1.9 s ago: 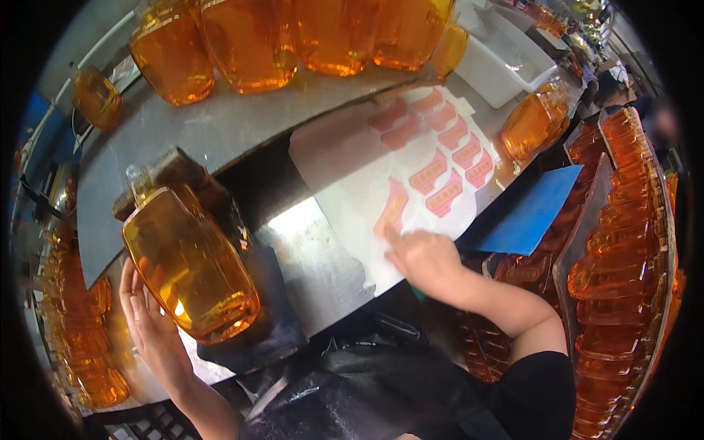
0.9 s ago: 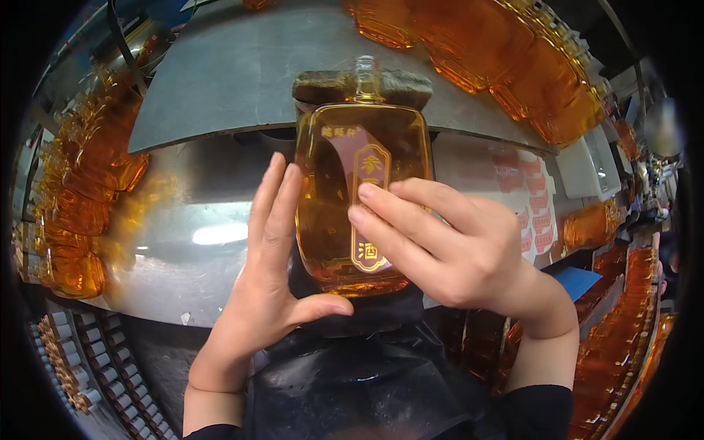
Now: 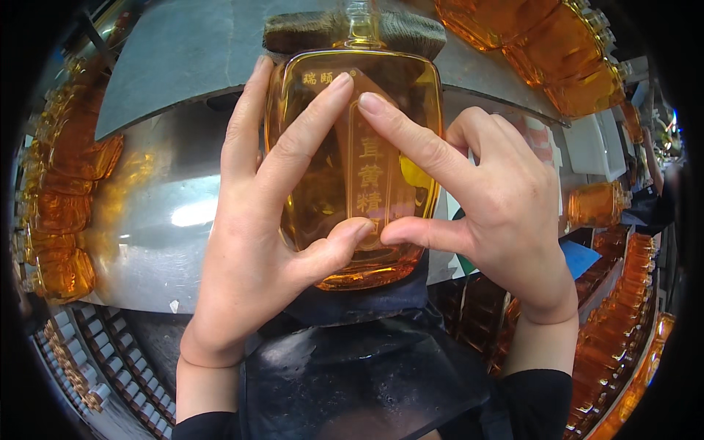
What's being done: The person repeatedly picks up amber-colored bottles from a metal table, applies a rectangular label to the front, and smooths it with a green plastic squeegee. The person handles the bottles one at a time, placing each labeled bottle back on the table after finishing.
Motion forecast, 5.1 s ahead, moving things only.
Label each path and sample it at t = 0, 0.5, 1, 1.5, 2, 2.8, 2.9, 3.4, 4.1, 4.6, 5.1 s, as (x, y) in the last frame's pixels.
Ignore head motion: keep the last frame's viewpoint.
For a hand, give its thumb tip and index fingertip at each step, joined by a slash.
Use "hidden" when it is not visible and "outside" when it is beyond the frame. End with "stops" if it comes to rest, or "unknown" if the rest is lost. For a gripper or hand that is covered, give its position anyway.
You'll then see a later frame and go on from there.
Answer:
amber glass bottle: (354, 167) (370, 170) (356, 176) (356, 176) (356, 176) outside outside outside hidden hidden hidden
amber glass bottle: hidden hidden hidden hidden hidden hidden hidden hidden (88, 134) (208, 220) (321, 166)
green plastic squeegee: (466, 264) (388, 175) (430, 109) (386, 257) (350, 349) hidden hidden outside (557, 193) (517, 272) hidden
pink label with gold lettering: (371, 165) (393, 170) (372, 186) (372, 186) (372, 186) hidden hidden hidden hidden hidden hidden
pink label with gold lettering: hidden hidden hidden hidden hidden hidden hidden hidden hidden (526, 217) (502, 244)
left hand: (374, 233)/(335, 93) (378, 240)/(328, 84) (259, 207)/(248, 99) (160, 228)/(179, 114) (188, 43)/outside unknown
right hand: (390, 235)/(381, 109) (415, 179)/(395, 114) (439, 152)/(413, 144) (333, 74)/(303, 49) (404, 346)/(382, 352) unknown

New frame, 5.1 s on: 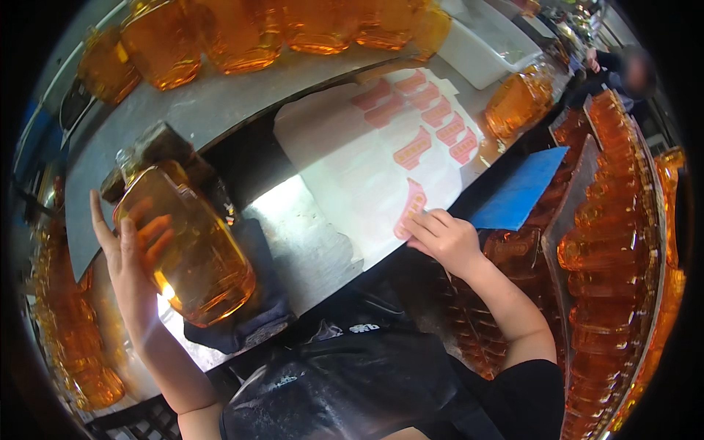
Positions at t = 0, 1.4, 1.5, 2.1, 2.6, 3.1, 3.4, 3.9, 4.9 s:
amber glass bottle: (185, 242) (171, 253) (172, 253) (176, 251) (167, 252) (166, 253) (166, 253) (166, 253) (189, 256)
green plastic squeegee: hidden (240, 283) (240, 284) (247, 282) (206, 218) (182, 316) (234, 297) (228, 256) (176, 159)
pink label with gold lettering: (411, 209) (174, 246) (175, 247) (179, 244) (171, 247) (168, 244) (168, 244) (168, 244) (173, 251)
left hand: (128, 219)/(103, 193) (204, 285)/(148, 211) (204, 285)/(148, 210) (212, 285)/(149, 211) (215, 285)/(135, 209) (116, 316)/(117, 242) (121, 316)/(122, 241) (119, 305)/(127, 241) (120, 248)/(159, 208)
right hand: (419, 243)/(411, 223) (217, 280)/(168, 210) (217, 280)/(167, 210) (224, 283)/(181, 205) (217, 214)/(188, 166) (196, 255)/(171, 266) (255, 295)/(231, 309) (250, 290)/(216, 294) (183, 185)/(178, 151)

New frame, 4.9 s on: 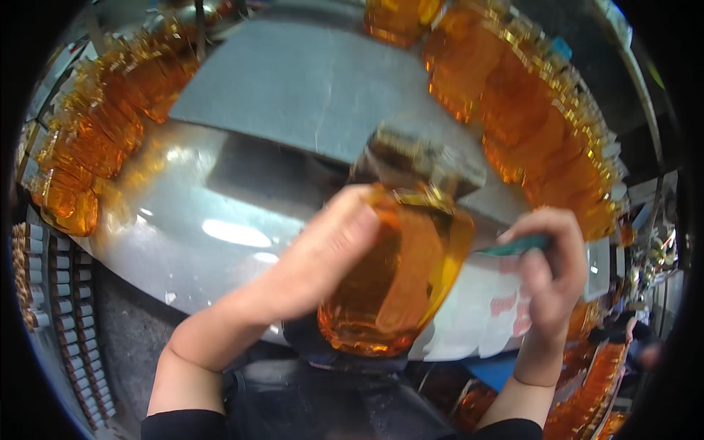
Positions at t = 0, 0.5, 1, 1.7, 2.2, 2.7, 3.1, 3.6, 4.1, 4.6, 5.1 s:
amber glass bottle: (396, 273) (546, 113) (512, 112) (482, 104) stops
amber glass bottle: (69, 206) (69, 206) (72, 199) (375, 245) (336, 238) (381, 246) (395, 263) stops
green plastic squeegee: (515, 245) (647, 186) (581, 142) (490, 359) (491, 364) (494, 374) (481, 364) (453, 343) (452, 345) (462, 338) (476, 344)
pink label with gold lettering: hidden hidden hidden (503, 297) (450, 335) (509, 288) (406, 264) (412, 257) (407, 262) (453, 277) (425, 281)
pink label with gold lettering: hidden hidden hidden (509, 258) (509, 258) (509, 258) (509, 258) (509, 258) (509, 258) (509, 258) (498, 281)
left hand: (370, 211)/(394, 199) (214, 232)/(237, 211) (75, 203)/(58, 215) (360, 213)/(357, 186) (330, 201)/(323, 156) (352, 312)/(355, 214) (364, 352)/(360, 217) (387, 302)/(411, 198) (377, 295)/(362, 172) (327, 252)/(337, 182) (302, 210)/(317, 155)
right hand: (512, 274)/(511, 235) (650, 91)/(641, 103) (571, 74)/(568, 68) (508, 325)/(512, 318) (426, 362)/(441, 346) (493, 330)/(500, 316) (413, 331)/(416, 303) (403, 313)/(434, 222) (405, 322)/(439, 232) (469, 291)/(469, 286) (479, 311)/(488, 296)

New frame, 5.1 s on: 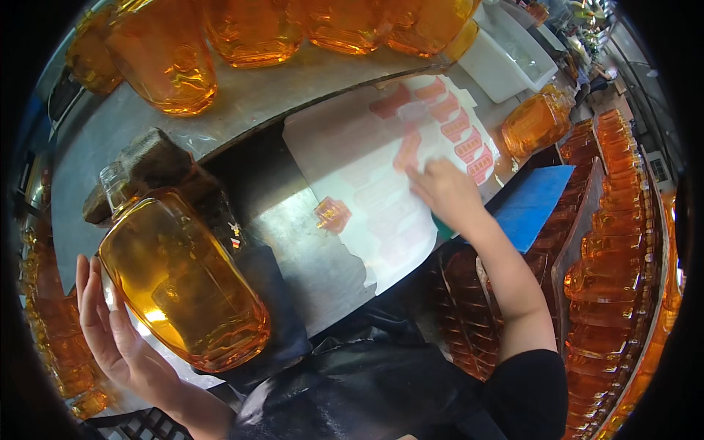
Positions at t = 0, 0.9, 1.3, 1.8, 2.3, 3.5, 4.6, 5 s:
amber glass bottle: (185, 279) (185, 279) (183, 282) (179, 280) (177, 284) (127, 304) (195, 273) (195, 350)
green plastic squeegee: (442, 228) hidden hidden hidden (266, 331) (230, 380) (251, 426) (114, 176)
pink label with gold lettering: (408, 148) (160, 272) (170, 276) (172, 277) (173, 281) (128, 300) (170, 283) hidden
left hand: (105, 311)/(87, 268) (164, 379)/(162, 335) (203, 312)/(144, 240) (212, 320)/(140, 238) (218, 319)/(144, 237) (146, 375)/(91, 254) (107, 309)/(129, 246) (111, 399)/(115, 275)
right hand: (416, 193)/(411, 172) (223, 307)/(185, 304) (222, 323)/(169, 250) (227, 318)/(166, 237) (228, 317)/(169, 233) (256, 376)/(234, 395) (270, 394)/(248, 386) (144, 348)/(126, 304)

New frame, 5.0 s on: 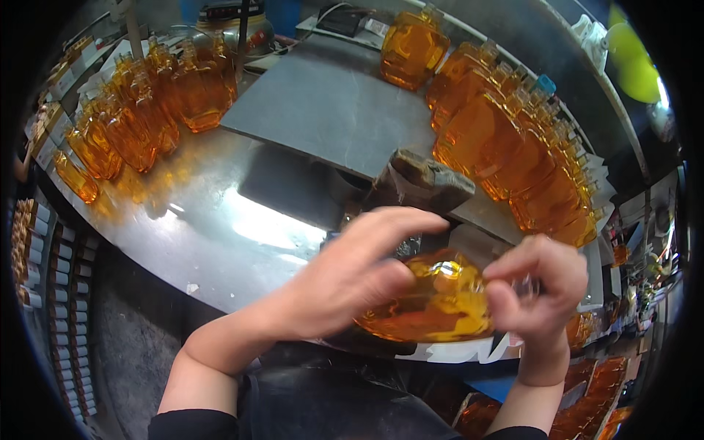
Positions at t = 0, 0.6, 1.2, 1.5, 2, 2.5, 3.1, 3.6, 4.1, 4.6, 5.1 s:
amber glass bottle: (429, 299) (417, 64) (404, 58) stops
amber glass bottle: (75, 178) (75, 178) (118, 224) (296, 255) (381, 255) (383, 248) (395, 258) (401, 260) stops
green plastic squeegee: (451, 181) (472, 59) (513, 305) (541, 339) (480, 313) hidden hidden hidden hidden (456, 317) (473, 298)
pink label with gold lettering: hidden hidden hidden hidden (503, 264) (454, 337) (451, 251) (416, 256) stops
left hand: (402, 275)/(421, 220) (95, 211)/(72, 217) (119, 232)/(109, 216) (245, 238)/(264, 199) (355, 203)/(356, 187) (357, 215)/(361, 165) (371, 338)/(362, 221) (388, 286)/(418, 215) (391, 287)/(410, 206) (400, 289)/(415, 209) (394, 290)/(411, 213)
right hand: (488, 277)/(503, 259) (444, 27)/(449, 28) (522, 232)/(511, 231) (562, 303)/(551, 303) (490, 287)/(496, 277) (434, 378)/(451, 352) (463, 291)/(462, 276) (412, 312)/(432, 259) (412, 296)/(432, 225) (410, 295)/(430, 218) (479, 256)/(468, 208)

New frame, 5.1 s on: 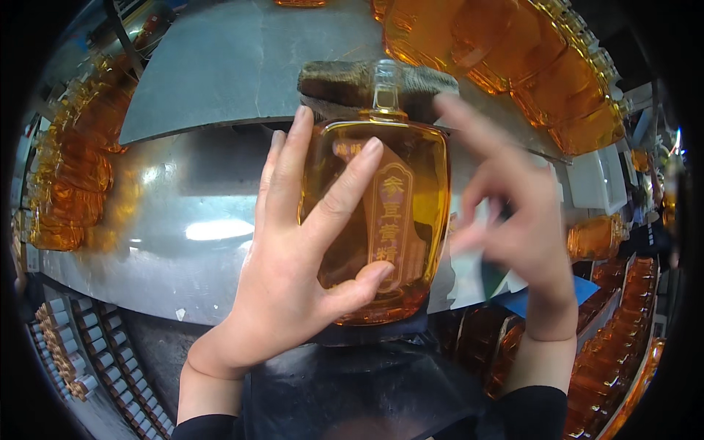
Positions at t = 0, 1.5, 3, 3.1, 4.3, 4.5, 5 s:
amber glass bottle: (374, 220) (360, 222) outside outside outside stops
amber glass bottle: hidden hidden hidden hidden (335, 218) (337, 212) (372, 219)
green plastic squeegee: (492, 275) (446, 121) hidden hidden (528, 273) (518, 236) (466, 339)
pink label with gold lettering: (544, 173) (544, 173) (544, 173) (544, 173) (544, 173) (544, 173) (489, 257)
left hand: (376, 266)/(365, 150) (252, 252)/(256, 155) (99, 229)/(83, 210) (94, 229)/(76, 219) (275, 200)/(285, 159) (293, 186)/(296, 146) (343, 211)/(324, 112)
right hand: (492, 207)/(457, 118) (464, 150)/(416, 108) unknown

